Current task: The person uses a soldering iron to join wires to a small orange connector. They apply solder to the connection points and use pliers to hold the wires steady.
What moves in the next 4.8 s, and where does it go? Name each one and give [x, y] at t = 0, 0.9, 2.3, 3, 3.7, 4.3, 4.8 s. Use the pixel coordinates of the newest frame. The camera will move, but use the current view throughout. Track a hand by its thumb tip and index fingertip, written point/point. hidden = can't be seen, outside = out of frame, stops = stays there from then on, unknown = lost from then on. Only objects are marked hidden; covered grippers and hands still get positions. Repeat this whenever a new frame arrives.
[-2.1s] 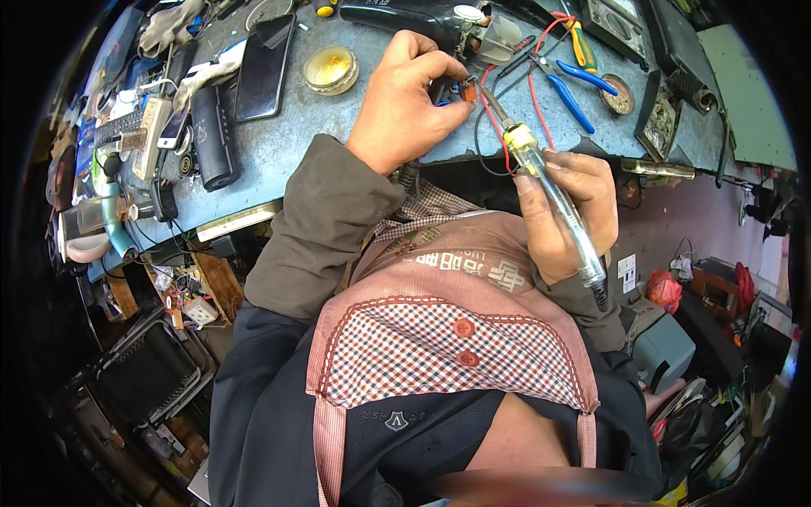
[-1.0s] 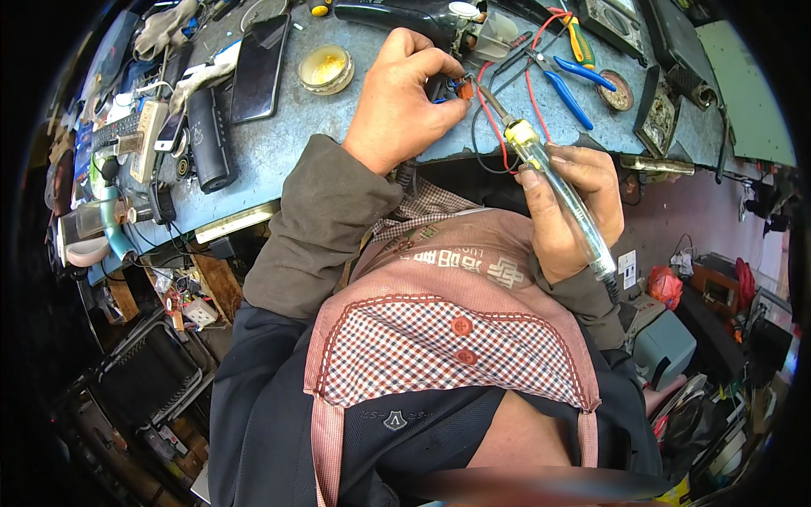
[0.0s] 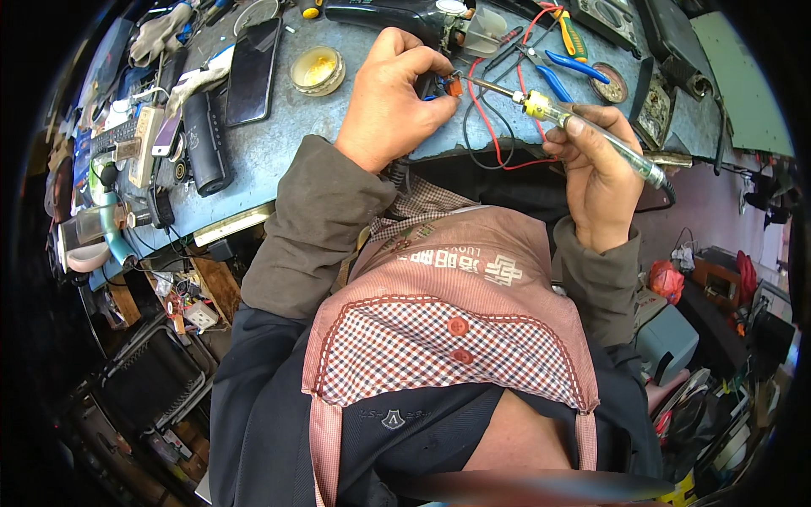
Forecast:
soldering iron with clear handle and yellow collar: [570, 123] [578, 115] [579, 104] [576, 148] [561, 153] [525, 181] [547, 167]
right hand: [576, 123]/[576, 111] [545, 110]/[556, 90] [558, 97]/[561, 87] [548, 144]/[570, 129] [532, 151]/[559, 134] [509, 181]/[518, 166] [520, 175]/[542, 149]

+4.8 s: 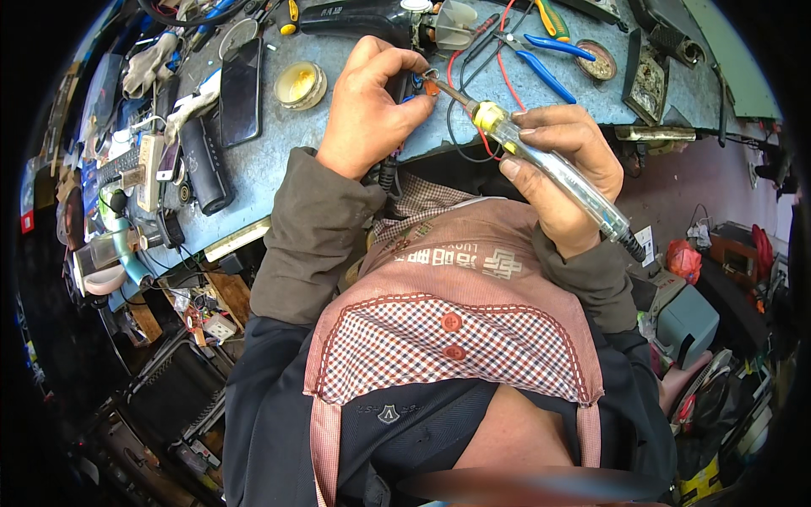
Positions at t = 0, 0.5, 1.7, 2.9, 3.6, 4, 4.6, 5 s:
soldering iron with clear handle and yellow collar: [532, 155] [511, 172] [536, 149] [530, 155] [532, 136] [538, 139] [585, 147] [595, 155]
small orange connector: [430, 86] [428, 87] [428, 88] hidden [430, 87] [429, 86] [415, 89] [406, 91]
right hand: [506, 166]/[523, 137] [497, 177]/[495, 162] [507, 164]/[515, 138] [499, 170]/[512, 140] [525, 144]/[534, 121] [525, 149]/[538, 123] [602, 133]/[570, 115] [604, 142]/[579, 123]

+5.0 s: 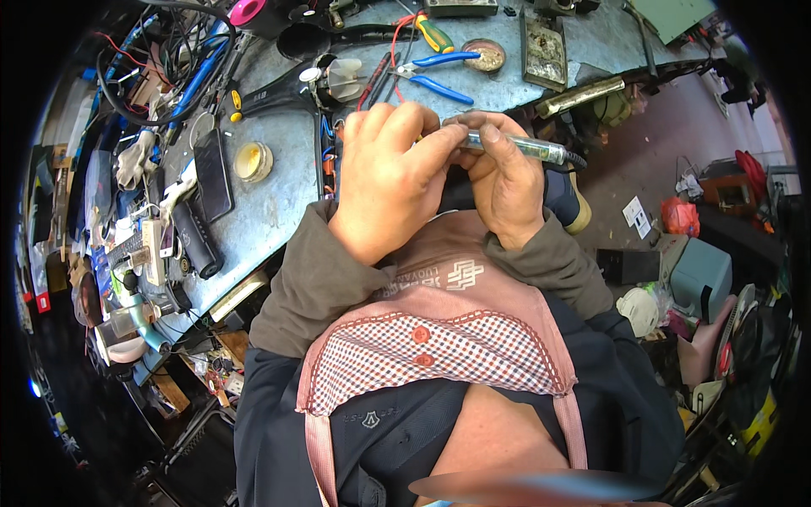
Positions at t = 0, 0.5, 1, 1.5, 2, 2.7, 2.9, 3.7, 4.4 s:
soldering iron with clear handle and yellow collar: [488, 141] [616, 84] [611, 82] [596, 88] [585, 102] [476, 124] [461, 118] [405, 116] [406, 111]
small orange connector: [340, 144] [332, 150] [332, 150] [332, 150] [332, 150] [330, 147] [325, 149] stops
left hand: [444, 157]/[459, 133] [316, 174]/[296, 156] [322, 189]/[299, 168] [320, 183]/[307, 167] [290, 181]/[272, 164] [329, 153]/[317, 168] [317, 160]/[305, 157] [307, 163]/[301, 153] [314, 159]/[307, 152]
right hand: [492, 125]/[469, 119] [624, 70]/[616, 70] [613, 71]/[611, 70] [590, 95]/[599, 80] [591, 121]/[604, 100] [502, 139]/[502, 105] [489, 123]/[476, 94] [423, 107]/[416, 96] [421, 93]/[415, 93]

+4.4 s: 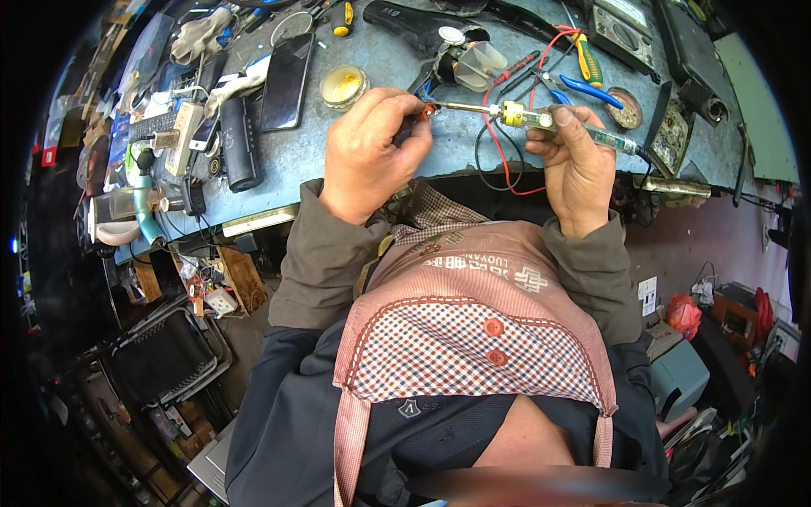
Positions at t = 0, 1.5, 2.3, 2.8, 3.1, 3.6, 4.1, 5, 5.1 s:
soldering iron with clear handle and yellow collar: [539, 120] [541, 120] [541, 121] [540, 121] [540, 124] [538, 137] [538, 144] stops
right hand: [564, 114]/[555, 109] [565, 112]/[554, 109] [566, 114]/[555, 109] [565, 115]/[556, 109] [565, 121]/[558, 110] [547, 160]/[562, 134] [537, 178]/[559, 154] stops

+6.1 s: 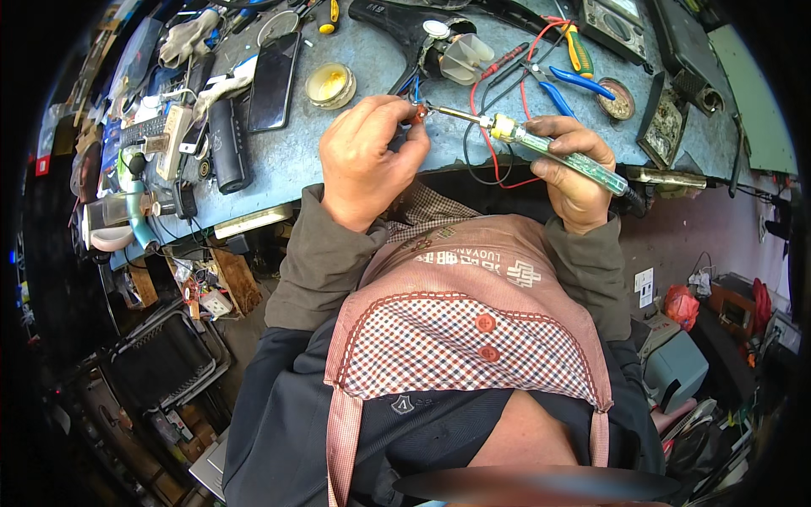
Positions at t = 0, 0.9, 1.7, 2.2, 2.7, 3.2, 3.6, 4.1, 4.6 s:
soldering iron with clear handle and yellow collar: [531, 139] [533, 142] [534, 149] [535, 152] [537, 152] [539, 154] stops
small orange connector: [419, 114] [423, 117] [430, 124] [432, 126] [433, 127] [436, 131] stops
left hand: [415, 124]/[412, 112] [418, 132]/[414, 122] [425, 138]/[425, 129] [429, 141]/[430, 132] [429, 141]/[432, 133] stops
right hand: [531, 172]/[552, 150] [534, 175]/[555, 151] [531, 174]/[550, 158] [534, 176]/[552, 161] [537, 175]/[555, 159] [540, 179]/[558, 163] [546, 180]/[563, 162] stops

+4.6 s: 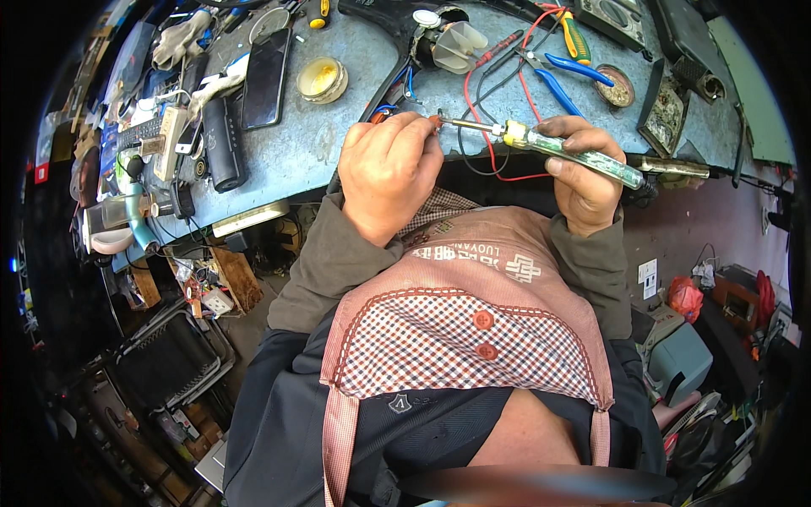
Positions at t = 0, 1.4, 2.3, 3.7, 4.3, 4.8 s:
soldering iron with clear handle and yellow collar: [542, 143] [541, 138] [541, 136] [584, 144] [733, 182] [736, 112]
small orange connector: [435, 123] [433, 118] [433, 118] [353, 97] stops
left hand: [428, 136]/[431, 126] [422, 132]/[424, 115] [426, 131]/[429, 120] [367, 139]/[363, 126] [401, 149]/[405, 131] [314, 130]/[309, 117]
right hand: [547, 166]/[563, 146] [551, 164]/[564, 141] [547, 154]/[565, 130] [591, 163]/[608, 141] [730, 180]/[745, 179] [725, 99]/[737, 99]

